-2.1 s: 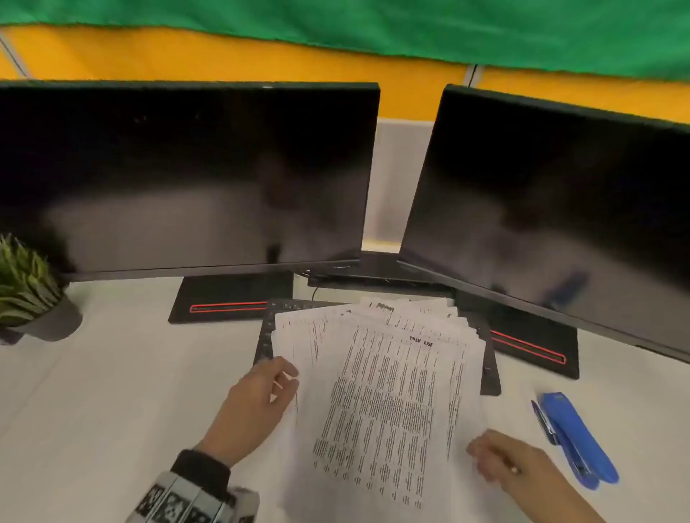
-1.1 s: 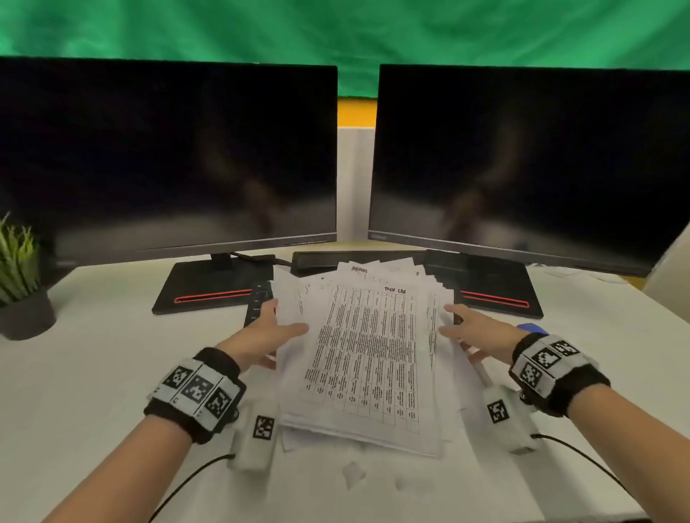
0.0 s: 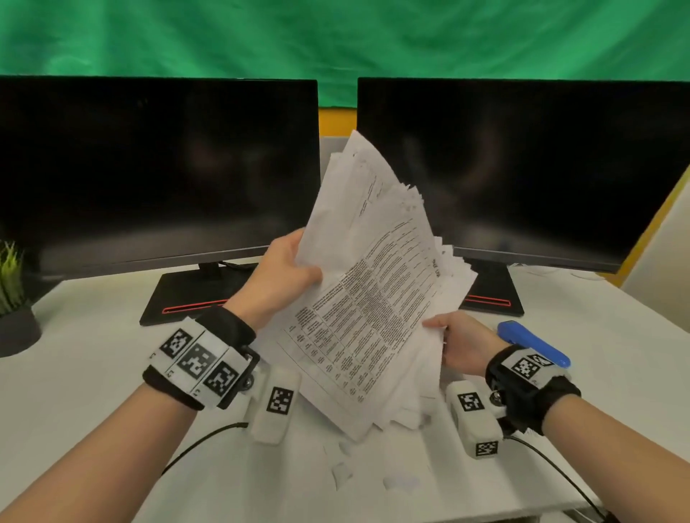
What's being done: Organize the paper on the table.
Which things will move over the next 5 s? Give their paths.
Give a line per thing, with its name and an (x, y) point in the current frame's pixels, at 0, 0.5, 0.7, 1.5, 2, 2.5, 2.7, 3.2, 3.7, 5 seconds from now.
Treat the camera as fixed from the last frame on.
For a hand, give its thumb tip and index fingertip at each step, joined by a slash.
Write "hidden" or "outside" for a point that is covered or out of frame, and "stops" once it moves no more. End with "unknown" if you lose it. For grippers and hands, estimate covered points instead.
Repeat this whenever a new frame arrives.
stack of printed paper: (367, 293) (366, 235) (364, 214) (330, 255) (325, 262) (317, 243) (306, 239) (309, 260) (312, 274) (321, 276)
left hand: (326, 271)/(340, 236) (297, 231)/(308, 192) (284, 224)/(284, 184) (279, 255)/(275, 235) (271, 256)/(273, 229) (256, 238)/(251, 213) (242, 228)/(237, 203) (251, 246)/(239, 232) (269, 266)/(239, 243) (268, 269)/(257, 240)
right hand: (424, 330)/(412, 324) (419, 302)/(409, 282) (419, 278)/(410, 252) (399, 248)/(388, 225) (396, 229)/(375, 219) (386, 245)/(378, 225) (382, 247)/(369, 233) (374, 253)/(373, 231) (372, 260)/(369, 244) (382, 231)/(419, 168)

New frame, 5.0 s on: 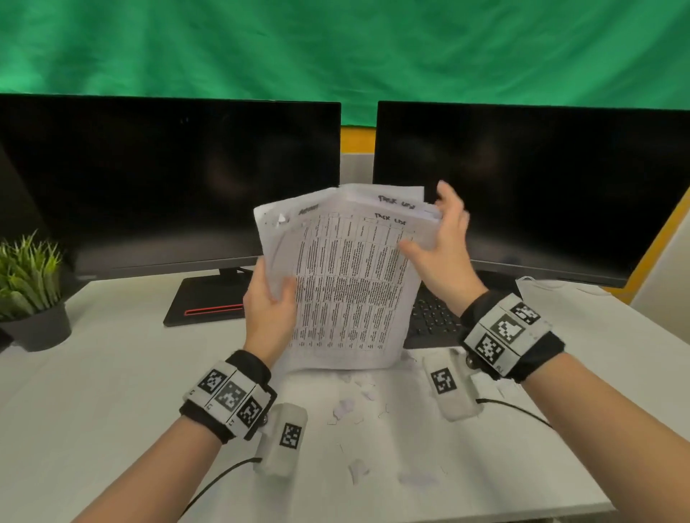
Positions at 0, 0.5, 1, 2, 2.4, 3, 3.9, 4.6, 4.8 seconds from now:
stack of printed paper: (343, 280) (377, 268) (355, 294) (359, 321) (376, 330) (323, 249) (276, 301) (287, 302) (289, 302)
left hand: (295, 273)/(285, 246) (337, 225)/(340, 203) (286, 288)/(281, 264) (271, 248)/(280, 243) (394, 277)/(382, 263) (265, 228)/(260, 215) (227, 295)/(211, 287) (200, 211)/(197, 212) (197, 203)/(197, 215)
right hand: (401, 240)/(437, 183) (439, 246)/(432, 224) (421, 308)/(419, 289) (419, 279)/(421, 254) (429, 275)/(418, 264) (385, 257)/(383, 246) (326, 235)/(320, 209) (328, 262)/(322, 246) (331, 260)/(324, 245)

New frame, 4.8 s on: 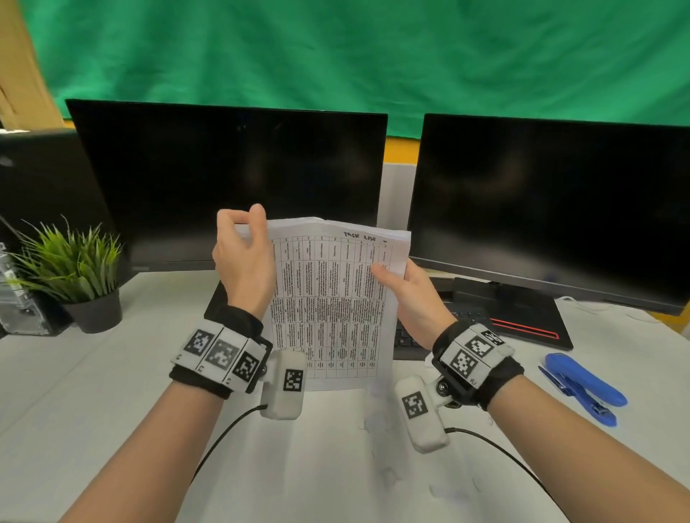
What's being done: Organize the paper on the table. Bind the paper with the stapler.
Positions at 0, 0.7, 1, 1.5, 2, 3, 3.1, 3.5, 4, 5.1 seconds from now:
stack of printed paper: (332, 304) (326, 307) (324, 302) (413, 340) (436, 403) (440, 407) (441, 407) (441, 402) (441, 414) (437, 415)
blue stapler: (584, 386) (584, 386) (584, 386) (584, 386) (584, 386) (560, 364) (558, 362) (548, 326) (412, 295) (380, 286)
left hand: (256, 204)/(253, 216) (271, 246)/(257, 243) (264, 251)/(263, 249) (350, 255)/(352, 263) (373, 333)/(378, 338) (366, 335)/(358, 334) (367, 334)/(361, 335) (370, 336)/(379, 342) (371, 326)/(370, 327) (377, 326)/(374, 326)
right hand: (374, 266)/(367, 251) (376, 272)/(367, 261) (372, 288)/(365, 270) (462, 288)/(458, 284) (477, 364)/(474, 365) (551, 350)/(560, 340) (555, 362)/(573, 357) (541, 322)/(556, 324) (405, 285)/(425, 288) (362, 269)/(370, 291)

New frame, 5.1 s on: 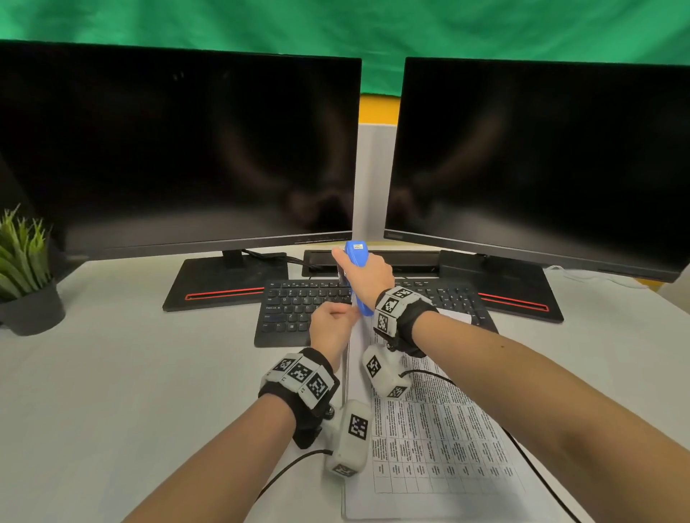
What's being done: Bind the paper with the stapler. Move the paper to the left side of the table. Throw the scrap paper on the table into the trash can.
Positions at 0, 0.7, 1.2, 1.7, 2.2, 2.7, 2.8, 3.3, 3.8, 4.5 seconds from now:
stack of printed paper: (426, 410) (419, 409) (432, 401) (427, 378) (106, 389) (118, 414) (133, 416) stops
blue stapler: (358, 267) (356, 267) (484, 292) (561, 359) (556, 361) (557, 361) (551, 361) (570, 370) (591, 380) (591, 380)
left hand: (357, 310)/(354, 310) (368, 307)/(362, 303) (361, 306)/(358, 300) (317, 266)/(333, 259) (92, 299)/(95, 303) (122, 325)/(91, 304) (189, 307)/(176, 282) (442, 403)/(445, 388) (387, 396)/(387, 380) (410, 390)/(382, 345)
right hand: (338, 247)/(349, 272) (335, 246)/(343, 271) (465, 262)/(467, 281) (548, 355)/(565, 354) (535, 353)/(561, 360) (544, 360)/(563, 364) (549, 356)/(563, 347) (504, 329)/(502, 313) (516, 370)/(518, 355) (426, 397)/(426, 376)

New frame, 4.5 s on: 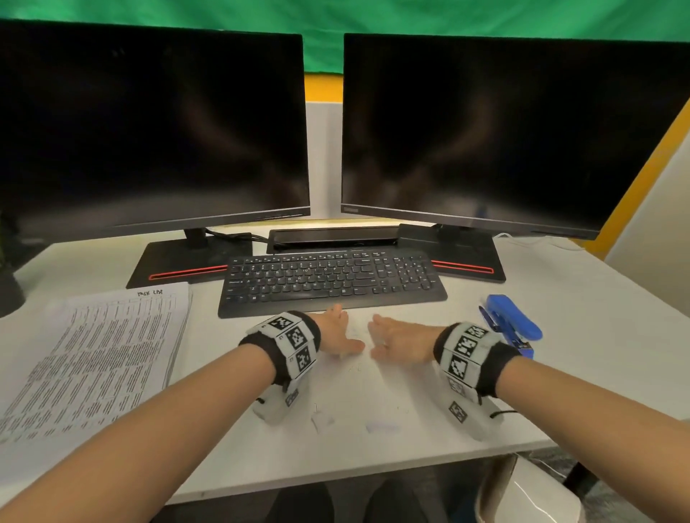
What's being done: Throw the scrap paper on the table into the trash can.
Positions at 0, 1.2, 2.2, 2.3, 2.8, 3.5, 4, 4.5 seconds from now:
bunch of white paper scraps: hidden (370, 359) (361, 360) (361, 360) (361, 360) (349, 351) (347, 347) (360, 316)
left hand: (362, 345)/(339, 309) (357, 395)/(340, 350) (289, 361)/(280, 360) (265, 369)/(255, 368) (309, 364)/(294, 368) (347, 367)/(349, 337) (343, 344)/(345, 336) (354, 303)/(357, 306)
right hand: (375, 349)/(379, 334) (396, 371)/(402, 351) (450, 378)/(449, 380) (431, 371)/(427, 370) (433, 332)/(434, 313) (357, 365)/(353, 354) (375, 328)/(368, 334) (403, 335)/(408, 328)

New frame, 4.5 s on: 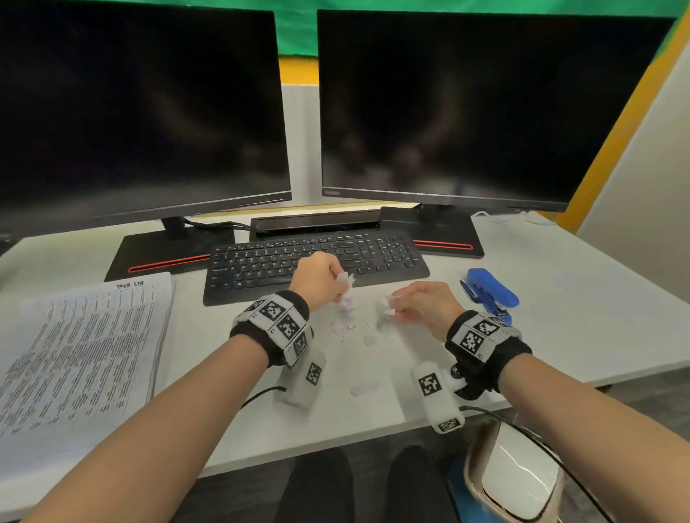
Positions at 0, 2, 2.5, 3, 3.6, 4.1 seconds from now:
bunch of white paper scraps: (347, 287) (544, 448) hidden hidden hidden hidden
white trash can swing lid: (521, 471) (521, 471) (544, 468) (520, 466) stops
left hand: (341, 282)/(343, 284) (518, 449)/(527, 443) unknown
right hand: (389, 309)/(393, 302) (547, 472)/(541, 467) (529, 472)/(516, 465) (566, 456)/(554, 461) (420, 323)/(396, 308) (392, 318)/(370, 309)

